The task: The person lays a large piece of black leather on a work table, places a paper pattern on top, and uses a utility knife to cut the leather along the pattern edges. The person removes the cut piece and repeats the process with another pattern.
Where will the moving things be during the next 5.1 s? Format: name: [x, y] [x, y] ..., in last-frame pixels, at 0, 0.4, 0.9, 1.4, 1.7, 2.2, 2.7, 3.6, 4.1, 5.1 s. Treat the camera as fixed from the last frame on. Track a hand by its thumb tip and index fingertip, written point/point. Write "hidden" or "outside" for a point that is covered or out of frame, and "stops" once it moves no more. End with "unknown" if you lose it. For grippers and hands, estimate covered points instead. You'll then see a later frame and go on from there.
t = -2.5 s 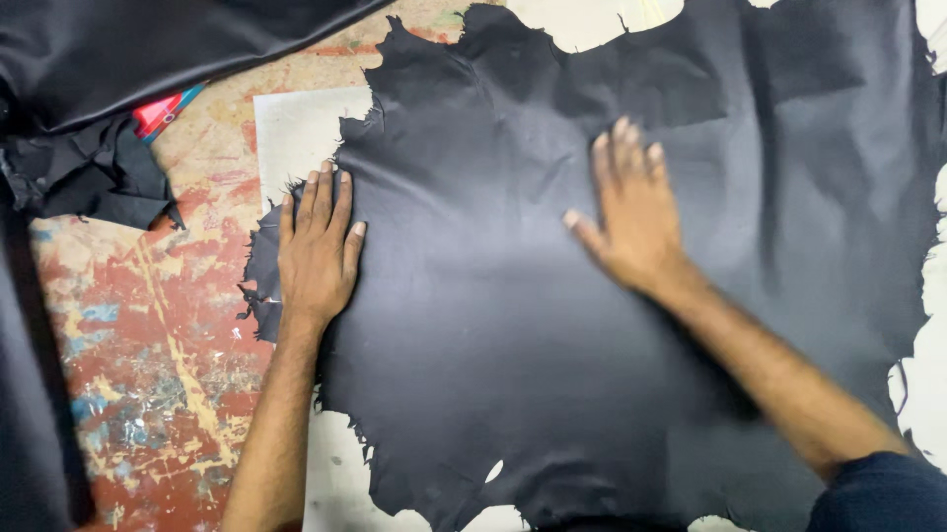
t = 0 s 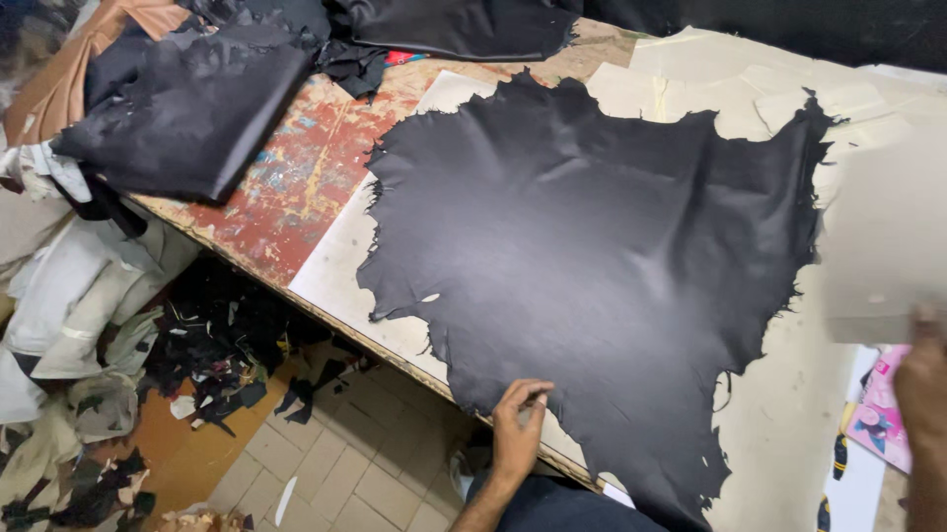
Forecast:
small cream cardboard pattern: [892, 244] [505, 249] [477, 247] [468, 254] [465, 258] [460, 255] [443, 249] [429, 253] [429, 244] [444, 238]
pink printed cardboard pattern: [891, 406] [891, 406] [891, 406] [891, 406] [891, 406] [891, 406] [891, 406] [891, 406] [932, 375] [601, 325]
left hand: [544, 397]/[551, 385] [434, 315]/[436, 303] [413, 280]/[416, 271] [402, 290]/[406, 280] [396, 292]/[402, 282] [411, 290]/[401, 284] [469, 298]/[454, 234] [450, 303]/[437, 236] [458, 294]/[437, 224] [488, 279]/[490, 262]
right hand: [887, 334]/[937, 314] [552, 254]/[560, 232] [522, 248]/[535, 222] [527, 330]/[544, 299] [517, 345]/[525, 325] [514, 341]/[519, 327] [495, 344]/[499, 326] [670, 354]/[717, 331] [872, 418]/outside [656, 317]/[647, 301]

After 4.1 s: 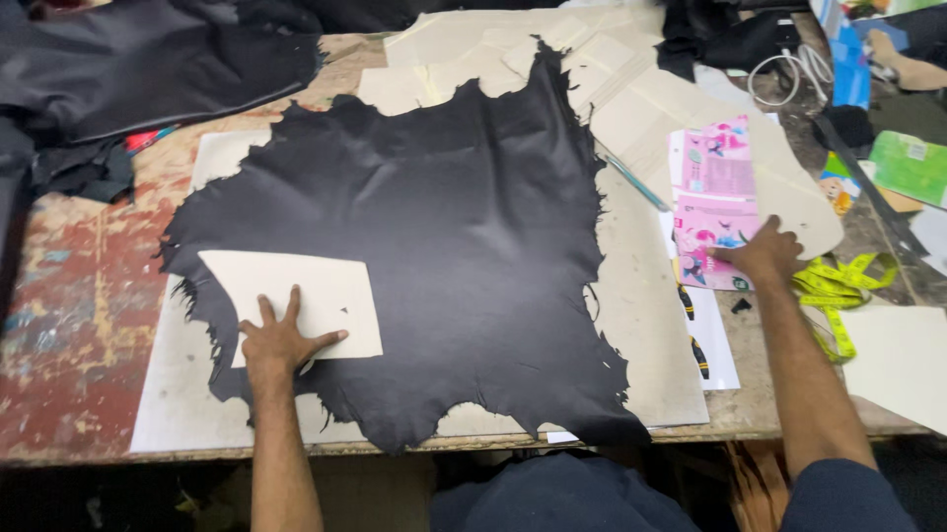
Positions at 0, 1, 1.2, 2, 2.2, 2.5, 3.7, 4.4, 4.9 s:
pink printed cardboard pattern: [715, 204] [488, 294] [489, 293] [481, 299] [479, 301] [476, 303] [477, 304] [479, 304] [477, 291]
left hand: [350, 336]/[293, 281] [370, 307]/[364, 290] [373, 303]/[365, 292] [391, 305]/[363, 297] [389, 306]/[362, 297] [390, 308]/[370, 291] [389, 304]/[373, 284] [387, 285]/[386, 261] [396, 312]/[384, 271]
right hand: [700, 253]/[776, 217] [527, 262]/[514, 253] [524, 261]/[509, 258] [517, 267]/[507, 256] [517, 275]/[507, 255] [521, 282]/[508, 261] [518, 280]/[505, 261] [520, 282]/[508, 262] [605, 211]/[602, 190]

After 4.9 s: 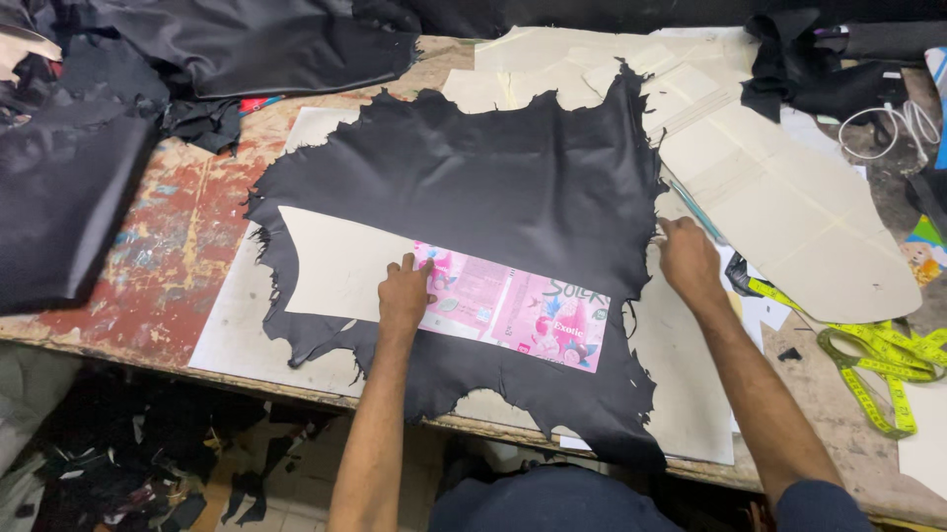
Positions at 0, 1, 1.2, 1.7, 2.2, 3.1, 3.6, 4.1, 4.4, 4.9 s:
teal utility knife: [697, 213] [672, 195] [556, 245] [337, 299] [336, 297] [452, 314] [452, 314] [618, 364] [608, 340] [379, 208]
left hand: [432, 300]/[430, 258] [423, 275]/[445, 248] [360, 258]/[366, 246] [349, 282]/[371, 253] [356, 269]/[389, 245] [397, 256]/[406, 235] [457, 298]/[485, 266] [448, 311]/[478, 268] [447, 311]/[469, 267] [397, 245]/[333, 212]
right hand: [658, 239]/[658, 218] [673, 189]/[682, 183] [576, 258]/[569, 236] [369, 307]/[344, 298] [356, 306]/[339, 297] [477, 324]/[452, 316] [475, 327]/[450, 318] [642, 373]/[603, 359] [625, 349]/[599, 335] [399, 218]/[376, 201]

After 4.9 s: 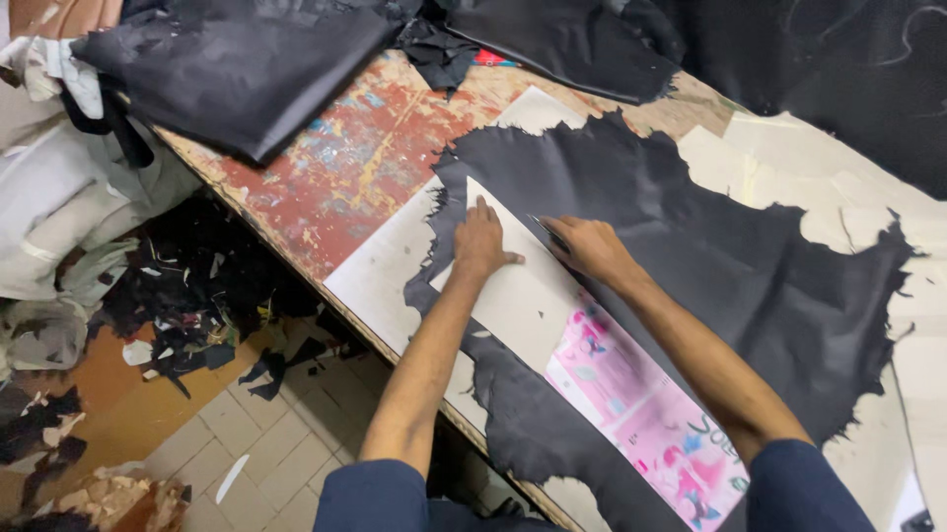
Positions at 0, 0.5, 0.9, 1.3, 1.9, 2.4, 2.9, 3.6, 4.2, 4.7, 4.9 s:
teal utility knife: [552, 236] [491, 188] [510, 214] [591, 306] [593, 307] [690, 427] [726, 447] [485, 256] [498, 234] [493, 298] [481, 335]
left hand: [526, 263]/[487, 198] [537, 285]/[485, 208] [528, 284]/[476, 206] [518, 275]/[469, 201] [566, 375]/[574, 310] [557, 372]/[566, 305] [565, 372]/[573, 307] [496, 222]/[507, 222] [514, 232]/[530, 234] [511, 243]/[527, 240] [515, 241]/[525, 240]
right hand: [549, 245]/[538, 216] [486, 197]/[475, 179] [516, 228]/[502, 208] [597, 316]/[583, 294] [594, 319]/[576, 294] [698, 441]/[683, 410] [741, 468]/[718, 427] [480, 262]/[485, 240] [488, 248]/[496, 226] [485, 300]/[493, 278] [472, 336]/[485, 315]

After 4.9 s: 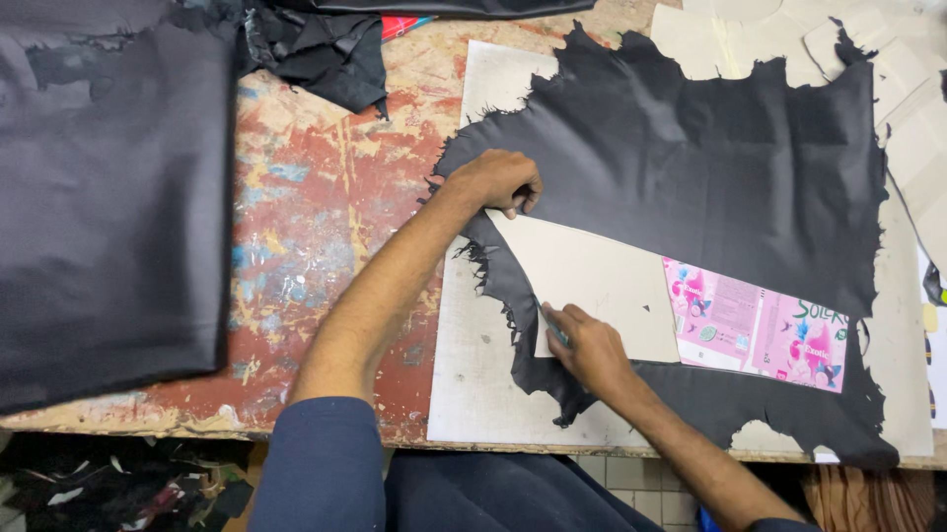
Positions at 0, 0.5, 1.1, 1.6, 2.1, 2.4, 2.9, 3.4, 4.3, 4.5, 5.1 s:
small cream cardboard pattern: [595, 288] [595, 288] [595, 288] [595, 288] [590, 290] [507, 278] [832, 304] outside outside stops
pink printed cardboard pattern: [758, 327] [758, 327] [758, 327] [690, 326] [724, 316] [898, 251] outside stops
teal utility knife: [556, 328] [524, 417] [702, 407] [773, 382] [845, 363] outside [914, 355] outside outside stops
left hand: [512, 212]/[524, 207] [489, 213]/[504, 208] [570, 308]/[587, 286] [605, 339]/[628, 262] [568, 286]/[575, 223] [445, 282]/[465, 215] [660, 258]/[663, 237] [664, 318]/[676, 290] [617, 463]/[630, 443] [626, 460]/[635, 452] [803, 505]/[809, 429]
right hand: [549, 334]/[544, 306] [505, 414]/[514, 382] [663, 406]/[681, 388] [716, 368]/[766, 358] [786, 346]/[778, 343] [927, 318]/[918, 323] [791, 345]/[809, 296] [905, 300]/[904, 298] [826, 521]/[860, 522] outside outside

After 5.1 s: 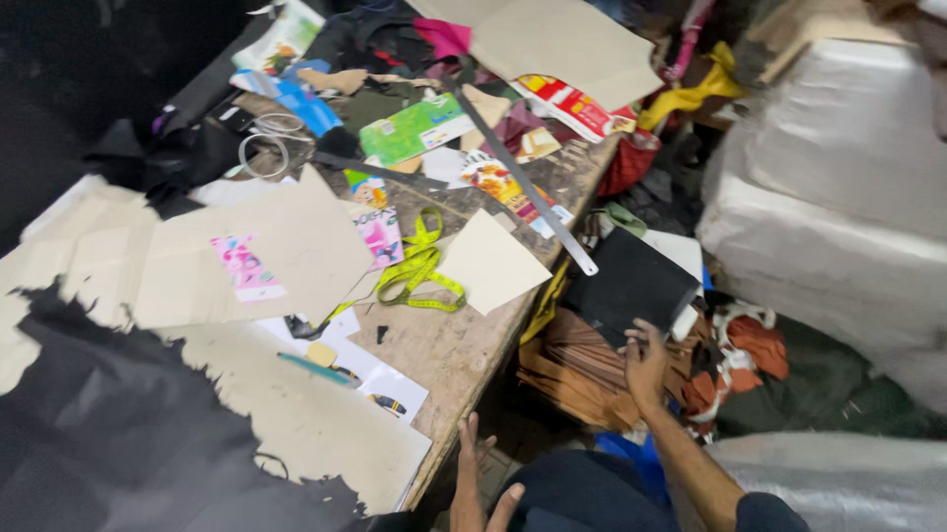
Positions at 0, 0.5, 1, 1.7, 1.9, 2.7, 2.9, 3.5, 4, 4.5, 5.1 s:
large taped cardboard sleeve pattern: [148, 273] [148, 273] [148, 273] [201, 251] [114, 226] [96, 160] outside outside outside outside outside
left hand: [516, 483]/[457, 422] [493, 462]/[408, 436] [448, 500]/[427, 469] [399, 506]/[380, 488] [385, 506]/[363, 494] [389, 495]/[365, 480] [381, 482]/[312, 483] outside outside outside outside
right hand: [627, 330]/[631, 309] [459, 295]/[446, 274] [348, 277]/[327, 274] [237, 256]/[199, 242] [255, 215]/[221, 199] [95, 77]/[64, 30] [19, 117]/[4, 73] [136, 387]/[130, 329] [295, 523]/[248, 503] outside outside

